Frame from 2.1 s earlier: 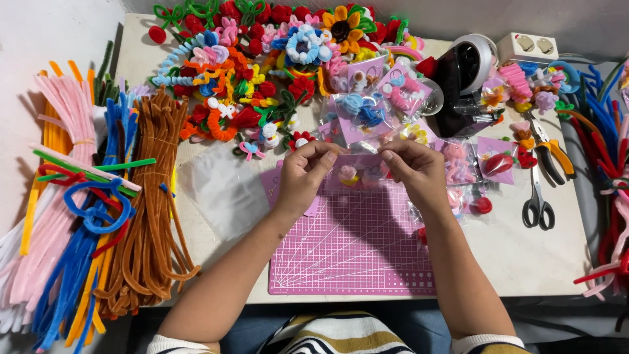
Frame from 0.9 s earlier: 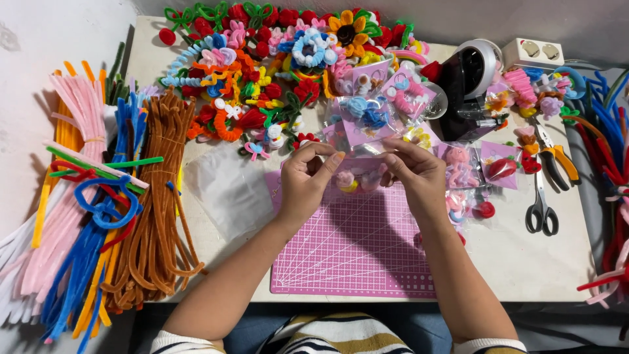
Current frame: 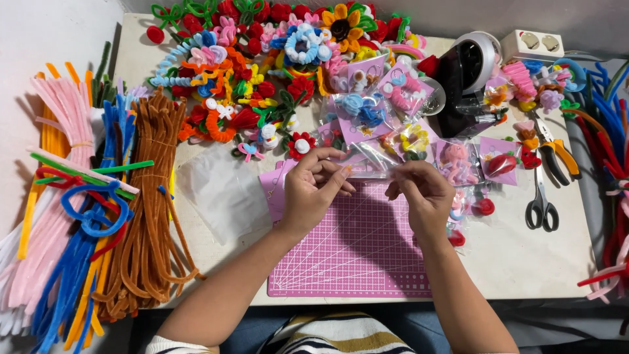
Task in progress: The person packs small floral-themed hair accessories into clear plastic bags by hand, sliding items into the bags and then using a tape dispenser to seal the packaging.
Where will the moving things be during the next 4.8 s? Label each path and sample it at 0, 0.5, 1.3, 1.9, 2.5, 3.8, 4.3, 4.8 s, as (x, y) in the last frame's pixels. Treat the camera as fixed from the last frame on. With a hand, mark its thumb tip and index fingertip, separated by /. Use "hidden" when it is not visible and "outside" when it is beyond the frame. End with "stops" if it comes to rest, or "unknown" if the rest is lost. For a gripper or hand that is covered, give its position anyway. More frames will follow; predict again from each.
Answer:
clear bag with pink card and pastel flower hair accessories: (367, 174) (367, 174) (367, 177) (366, 191) (364, 177) (351, 160) (356, 171) (353, 173)
left hand: (348, 169)/(344, 158) (347, 170)/(340, 156) (359, 176)/(356, 169) (348, 163)/(349, 166) (346, 165)/(334, 142) (344, 172)/(352, 171) (340, 177)/(346, 158) (340, 179)/(344, 157)
right hand: (397, 173)/(398, 170) (400, 175)/(395, 178) (387, 173)/(391, 172) (389, 168)/(395, 159) (388, 167)/(383, 166) (336, 203)/(337, 181) (525, 96)/(518, 95) (491, 99)/(490, 104)

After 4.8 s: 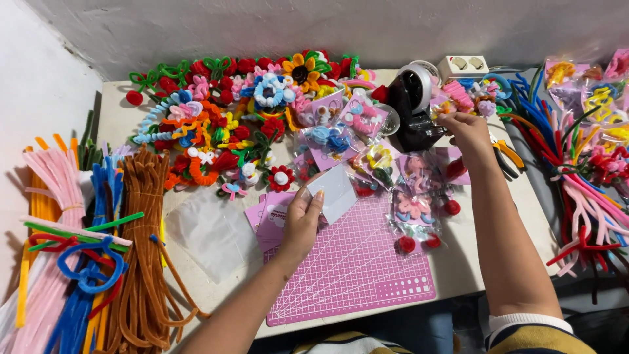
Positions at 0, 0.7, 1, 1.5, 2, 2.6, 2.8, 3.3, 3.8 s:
small piece of clear tape: hidden hidden hidden (433, 132) (432, 134) (441, 151) (404, 174) (345, 198) hidden
right hand: (438, 114)/(438, 118) (442, 121)/(452, 111) (443, 131)/(451, 121) (439, 137)/(441, 128) (438, 137)/(438, 130) (443, 149)/(469, 124) (409, 171)/(433, 140) (345, 199)/(350, 174) (341, 194)/(349, 171)

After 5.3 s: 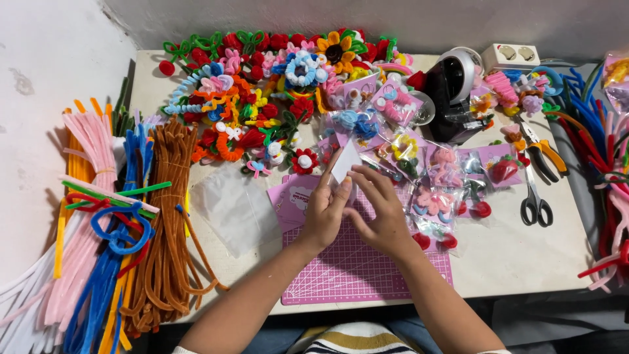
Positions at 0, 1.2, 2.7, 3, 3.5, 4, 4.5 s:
clear bag with pink card and pastel flower hair accessories: (346, 167) (414, 148) (408, 148) stops
left hand: (346, 182)/(343, 149) (341, 174)/(333, 146) (342, 243)/(318, 202) (349, 239)/(324, 201) (294, 218)/(280, 185) (313, 219)/(301, 191) (353, 237)/(341, 205)
right hand: (340, 205)/(347, 171) (423, 167)/(419, 155) (414, 232)/(419, 213) (378, 241)/(390, 208) (344, 240)/(342, 216) (322, 235)/(320, 209) (364, 249)/(386, 203)

